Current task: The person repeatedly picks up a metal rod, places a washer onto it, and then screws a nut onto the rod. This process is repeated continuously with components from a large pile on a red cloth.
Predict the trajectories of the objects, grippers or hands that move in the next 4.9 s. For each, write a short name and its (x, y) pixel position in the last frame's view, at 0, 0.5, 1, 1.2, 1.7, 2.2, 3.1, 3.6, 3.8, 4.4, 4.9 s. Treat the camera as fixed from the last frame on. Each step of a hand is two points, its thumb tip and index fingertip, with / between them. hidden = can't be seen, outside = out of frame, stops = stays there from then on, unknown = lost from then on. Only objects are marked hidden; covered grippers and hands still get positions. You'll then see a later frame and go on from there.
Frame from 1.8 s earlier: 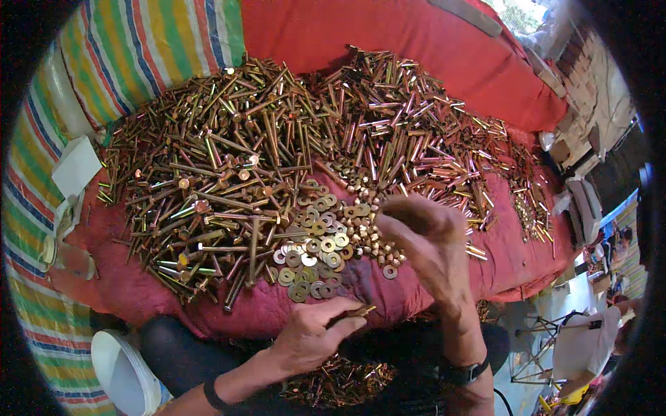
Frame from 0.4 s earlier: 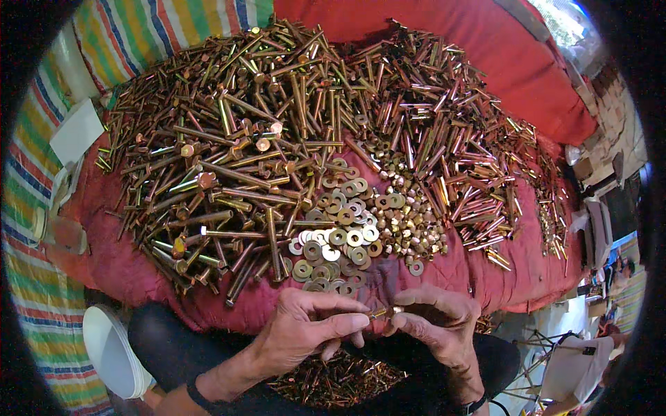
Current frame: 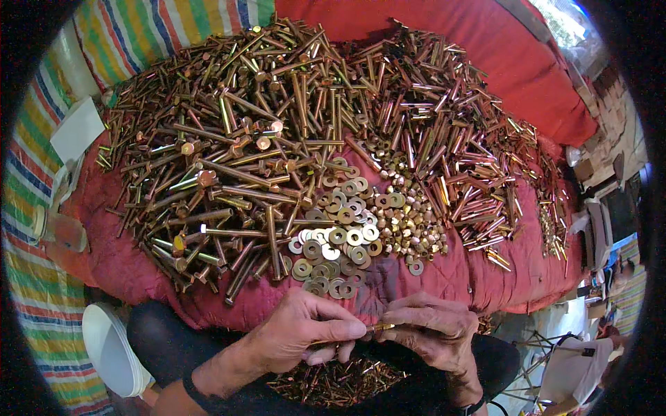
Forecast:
small brass nut: (387, 327) (404, 318) (390, 316) (384, 324) (384, 329) (386, 314) (388, 323) hidden hidden hidden hidden
long brass hex bolt: (273, 242) (273, 242) (273, 242) (273, 242) (273, 242) (273, 242) (273, 242) (273, 242) (273, 242) (279, 264) (285, 281)
left hand: (361, 327)/(365, 334) (355, 320)/(361, 328) (353, 318)/(356, 325) (354, 323)/(357, 332) (365, 338)/(365, 322) (362, 328)/(362, 315) (365, 334)/(364, 325) (347, 312)/(329, 304) (296, 254)/(282, 249) (279, 252)/(278, 224) (286, 266)/(306, 267)
right hand: (390, 338)/(385, 315) (414, 307)/(405, 297) (386, 327)/(386, 304) (386, 339)/(385, 313) (389, 328)/(388, 324) (400, 314)/(397, 302) (387, 329)/(392, 302) (461, 262)/(466, 250) (469, 222)/(465, 205) (470, 206)/(466, 187) (420, 277)/(419, 264)

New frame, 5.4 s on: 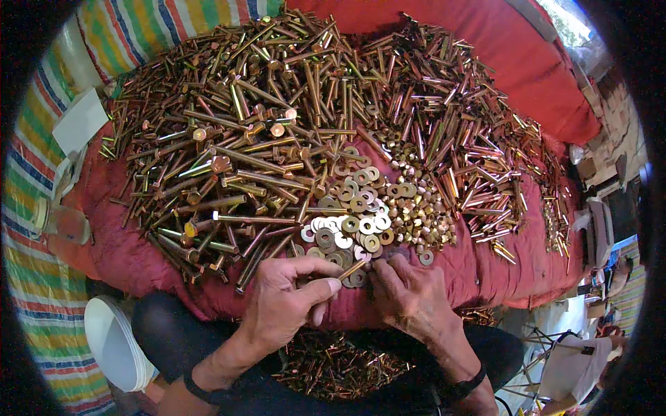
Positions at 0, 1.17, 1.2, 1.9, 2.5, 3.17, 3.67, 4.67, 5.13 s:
long brass hex bolt: (335, 281) (338, 281) (338, 281) (346, 288) (353, 294) (348, 300) (348, 300) (345, 314) (342, 315)
brass sleeve tube: hidden hidden hidden (415, 264) (366, 293) hidden hidden hidden hidden
small brass nut: hidden hidden hidden hidden hidden hidden (397, 280) (390, 307) (387, 308)
left hand: (337, 284)/(342, 276) (345, 285)/(344, 274) (345, 286)/(344, 274) (348, 292)/(349, 282) (360, 294)/(366, 276) (358, 304)/(362, 294) (359, 299)/(358, 298) (357, 303)/(359, 314) (358, 302)/(357, 317)
right hand: (387, 284)/(380, 266) (404, 280)/(400, 253) (403, 280)/(401, 252) (437, 261)/(439, 230) (373, 302)/(372, 272) (428, 236)/(434, 229) (400, 286)/(390, 269) (390, 318)/(388, 298) (388, 321)/(389, 302)

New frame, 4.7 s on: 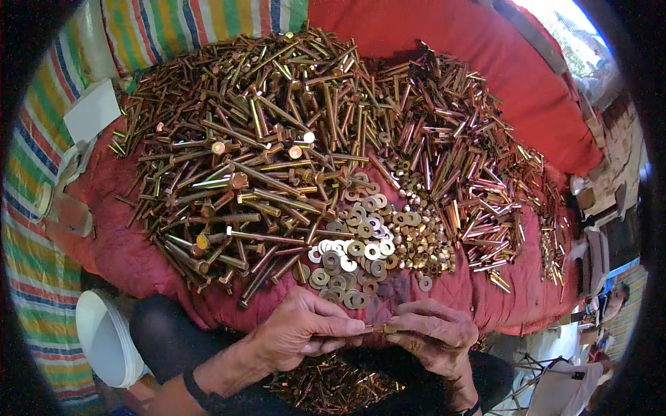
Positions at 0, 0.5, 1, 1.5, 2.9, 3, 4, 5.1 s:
long brass hex bolt: (346, 333) (343, 334) (347, 327) (347, 323) (356, 367) hidden hidden hidden
small brass nut: (389, 329) (386, 330) (389, 327) (388, 322) (379, 378) hidden hidden hidden
left hand: (358, 324)/(359, 334) (359, 323)/(357, 337) (365, 329)/(363, 330) (360, 326)/(363, 323) (365, 341)/(361, 333) (354, 311)/(355, 296) (348, 258)/(348, 245) (360, 323)/(372, 305)
right hand: (388, 340)/(388, 321) (386, 342)/(389, 324) (389, 330)/(391, 322) (390, 335)/(400, 306) (409, 317)/(413, 311) (447, 283)/(452, 275) (387, 307)/(391, 279) (390, 323)/(390, 293)

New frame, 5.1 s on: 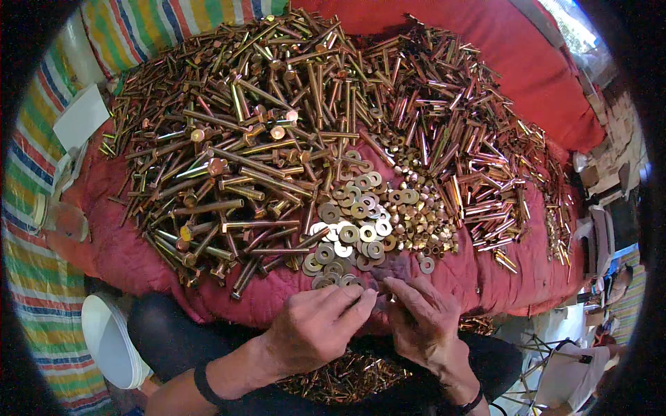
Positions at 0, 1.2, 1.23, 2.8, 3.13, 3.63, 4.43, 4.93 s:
long brass hex bolt: (366, 297) (366, 323) (366, 323) (348, 317) (351, 314) (352, 314) (355, 314) (353, 368)
left hand: (357, 310)/(369, 291) (378, 330)/(386, 317) (377, 329)/(384, 317) (365, 320)/(360, 312) (365, 320)/(362, 312) (363, 319)/(363, 314) (365, 315)/(364, 319) (347, 334)/(351, 325)
right hand: (391, 309)/(389, 277) (405, 265)/(414, 246) (401, 263)/(409, 245) (389, 321)/(391, 303) (398, 311)/(396, 302) (390, 321)/(397, 298) (380, 327)/(385, 298) (451, 242)/(457, 230)

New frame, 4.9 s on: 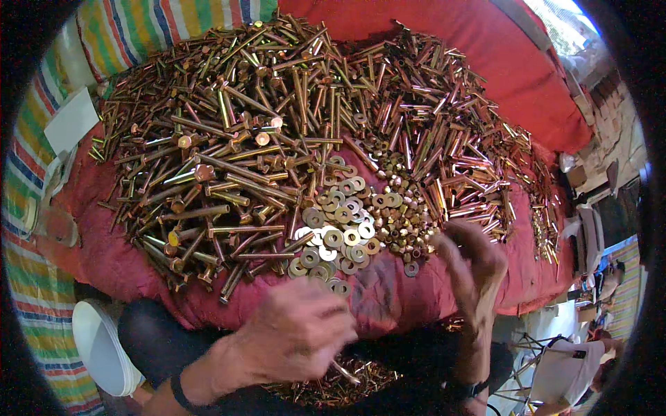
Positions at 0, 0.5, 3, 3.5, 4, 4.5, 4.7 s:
long brass hex bolt: hidden hidden (333, 298) (345, 313) (335, 324) (343, 319) (339, 318)
flat metal washer: hidden hidden (363, 288) (360, 312) (350, 323) hidden hidden
left hand: (334, 336)/(338, 328) (285, 256)/(285, 235) (340, 304)/(344, 288) (335, 323)/(350, 312) (341, 325)/(346, 304) (353, 318)/(361, 314) (351, 314)/(358, 316)
right hand: (435, 244)/(441, 233) (437, 210)/(443, 191) (383, 309)/(375, 278) (381, 329)/(372, 302) (372, 340)/(362, 314) (400, 271)/(401, 254) (396, 260)/(399, 246)

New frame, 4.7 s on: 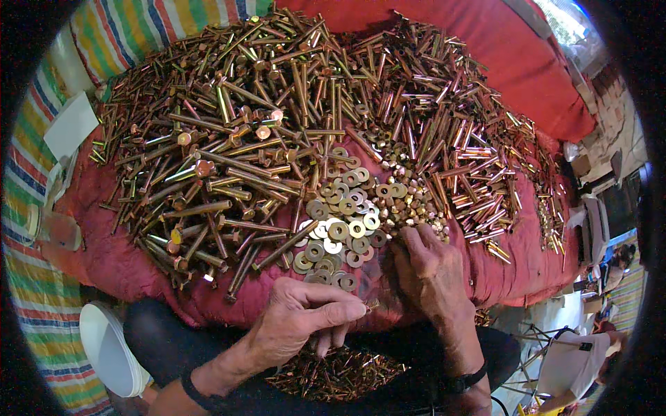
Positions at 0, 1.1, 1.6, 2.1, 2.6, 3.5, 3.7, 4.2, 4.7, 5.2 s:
long brass hex bolt: (346, 312) (337, 305) (340, 317) (341, 311) (341, 314) (353, 334) hidden hidden hidden hidden
small brass nut: hidden (389, 296) (379, 314) (381, 306) (382, 310) (384, 337) hidden hidden hidden hidden
long brass hex bolt: (286, 245) (286, 245) (286, 245) (286, 245) (286, 245) (286, 245) (286, 245) (292, 234) (299, 221) (328, 288)
brass sleeve tube: hidden hidden hidden hidden hidden hidden hidden hidden (379, 295) (402, 274)
left hand: (358, 308)/(365, 310) (352, 299)/(353, 310) (355, 321)/(353, 329) (356, 318)/(357, 318) (358, 318)/(359, 319) (366, 334)/(360, 339) (339, 307)/(345, 297) (292, 246)/(289, 228) (301, 230)/(300, 226) (330, 289)/(330, 286)
right hand: (402, 251)/(405, 237) (392, 298)/(386, 276) (380, 330)/(379, 306) (379, 322)/(382, 293) (380, 326)/(388, 286) (386, 320)/(387, 309) (439, 242)/(442, 234) (442, 199)/(447, 181) (366, 302)/(365, 280) (387, 285)/(387, 278)

